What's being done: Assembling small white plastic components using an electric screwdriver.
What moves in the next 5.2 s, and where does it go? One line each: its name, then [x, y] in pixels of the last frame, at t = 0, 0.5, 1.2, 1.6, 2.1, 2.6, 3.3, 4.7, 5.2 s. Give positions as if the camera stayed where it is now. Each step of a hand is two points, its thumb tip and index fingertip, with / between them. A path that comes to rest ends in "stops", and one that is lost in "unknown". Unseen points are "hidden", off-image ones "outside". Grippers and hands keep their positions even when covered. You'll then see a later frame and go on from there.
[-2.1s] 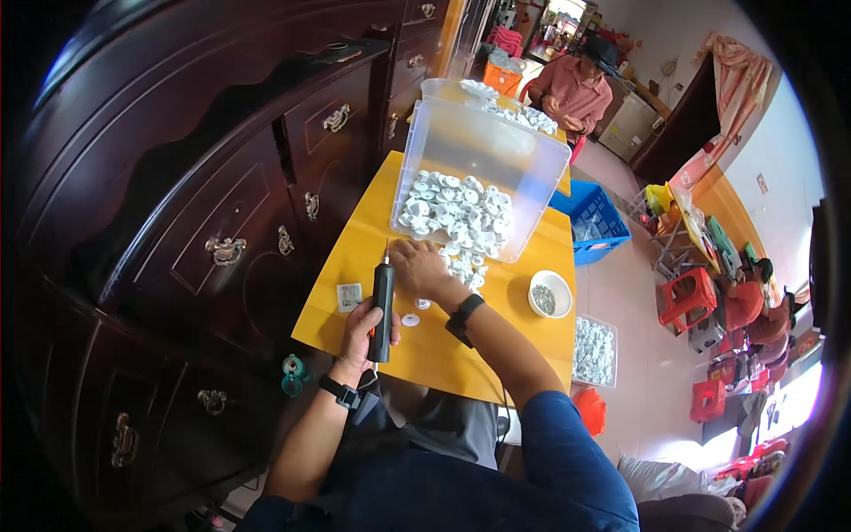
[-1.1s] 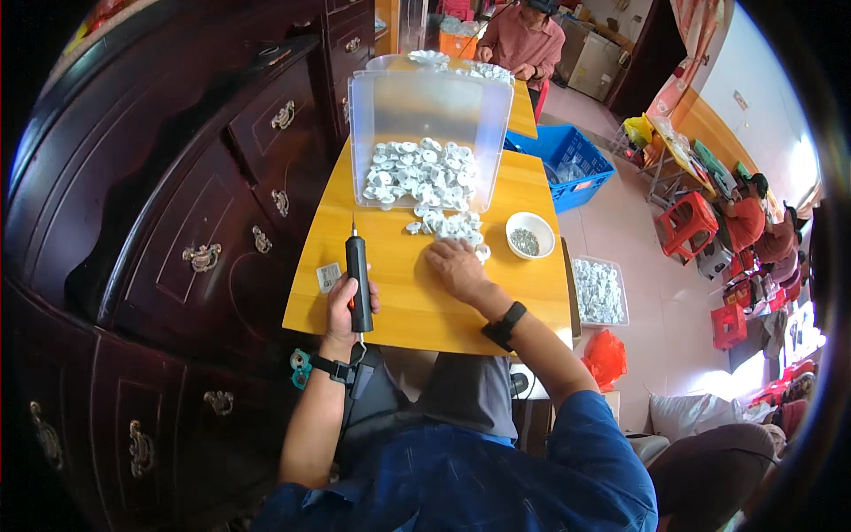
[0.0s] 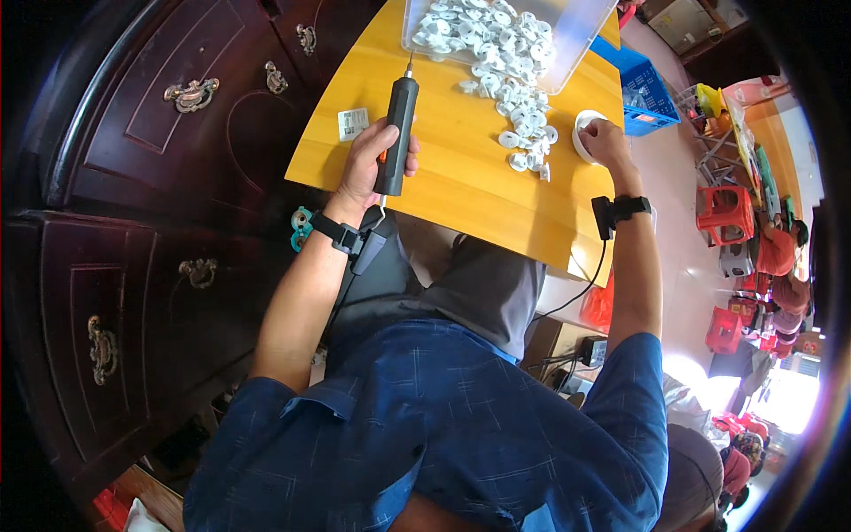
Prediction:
black electric screwdriver: [396, 134] [399, 136] [431, 156] [431, 164] stops
left hand: [394, 125]/[413, 122] [397, 128]/[415, 123] [437, 164]/[443, 156] [441, 171]/[445, 159] stops
right hand: [580, 133]/[586, 132] [585, 129]/[588, 131] [506, 105]/[504, 104] [498, 100]/[497, 97] [498, 98]/[498, 95] [497, 100]/[497, 92] [495, 101]/[494, 95] [534, 187]/[546, 175] [546, 178]/[550, 174]

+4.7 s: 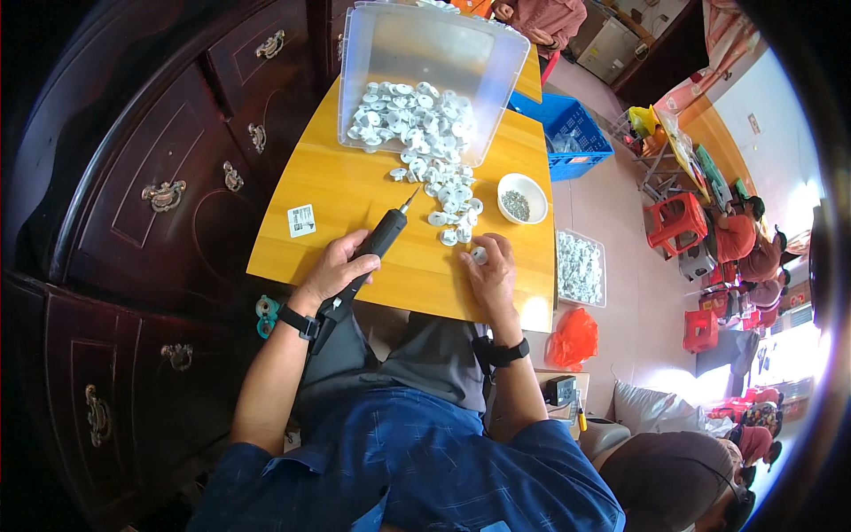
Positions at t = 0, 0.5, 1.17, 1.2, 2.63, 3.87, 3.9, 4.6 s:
round white plastic component: [479, 255] [485, 241] [436, 197] stops
right hand: [468, 255]/[477, 241] [478, 243]/[481, 239] [431, 196]/[431, 185] [431, 197]/[431, 185] [429, 203]/[429, 189] stops

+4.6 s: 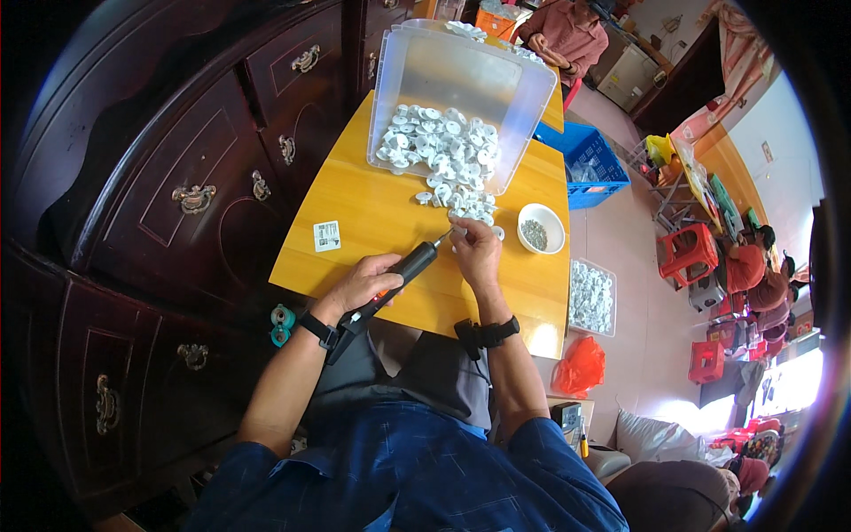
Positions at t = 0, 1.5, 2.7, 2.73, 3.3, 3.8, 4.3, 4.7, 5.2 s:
round white plastic component: [459, 229] [534, 281] stops
right hand: [454, 234]/[454, 220] [549, 252]/[551, 248] [534, 221]/[537, 222] [534, 221]/[537, 222] [532, 222]/[538, 216] [464, 229]/[467, 229] [458, 219]/[461, 220] stops

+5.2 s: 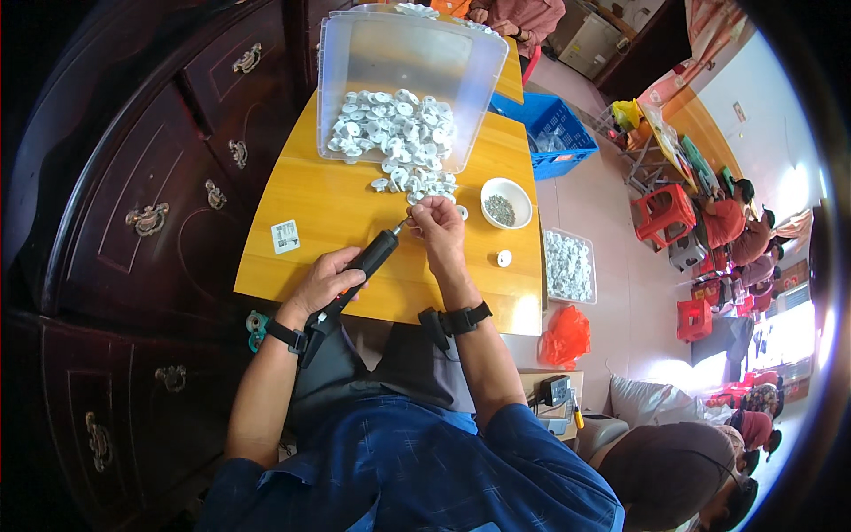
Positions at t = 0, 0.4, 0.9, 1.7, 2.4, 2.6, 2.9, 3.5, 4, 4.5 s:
round white plastic component: hidden hidden [456, 242] [439, 224] [431, 208] [426, 202] [425, 211] stops
right hand: [416, 205]/[419, 204] [424, 208]/[426, 202] [443, 246]/[452, 236] [446, 223]/[438, 214] [425, 207]/[425, 196] [422, 204]/[419, 193] [420, 210]/[417, 200] [416, 211]/[415, 201] stops

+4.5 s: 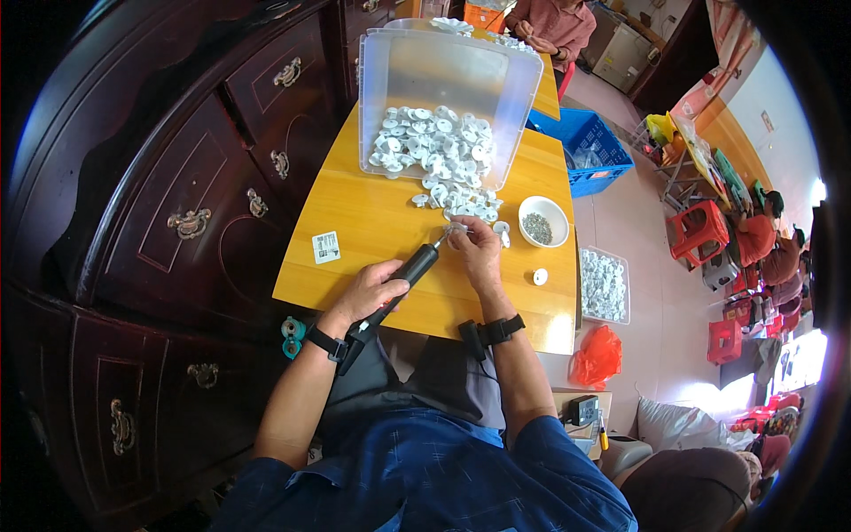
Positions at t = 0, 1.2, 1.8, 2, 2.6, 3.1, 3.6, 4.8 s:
round white plastic component: [457, 227] [460, 231] [458, 234] [459, 234] [481, 243] [539, 275] [537, 265] [537, 265]
right hand: [453, 231]/[451, 220] [454, 236]/[453, 225] [455, 238]/[454, 227] [455, 237]/[453, 226] [475, 240]/[474, 236] [533, 274]/[536, 261] [537, 228]/[537, 223] [504, 230]/[503, 228]

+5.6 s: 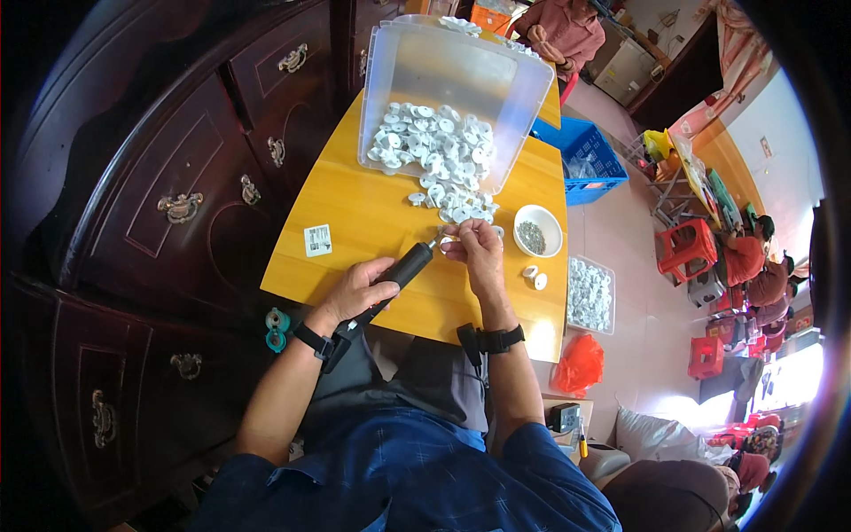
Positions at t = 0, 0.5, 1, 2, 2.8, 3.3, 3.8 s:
right hand: [464, 227]/[461, 227] [456, 230]/[454, 227] [457, 226]/[457, 224] [453, 228]/[455, 221] [455, 234]/[459, 220] [505, 245]/[508, 234] [491, 256]/[496, 251]

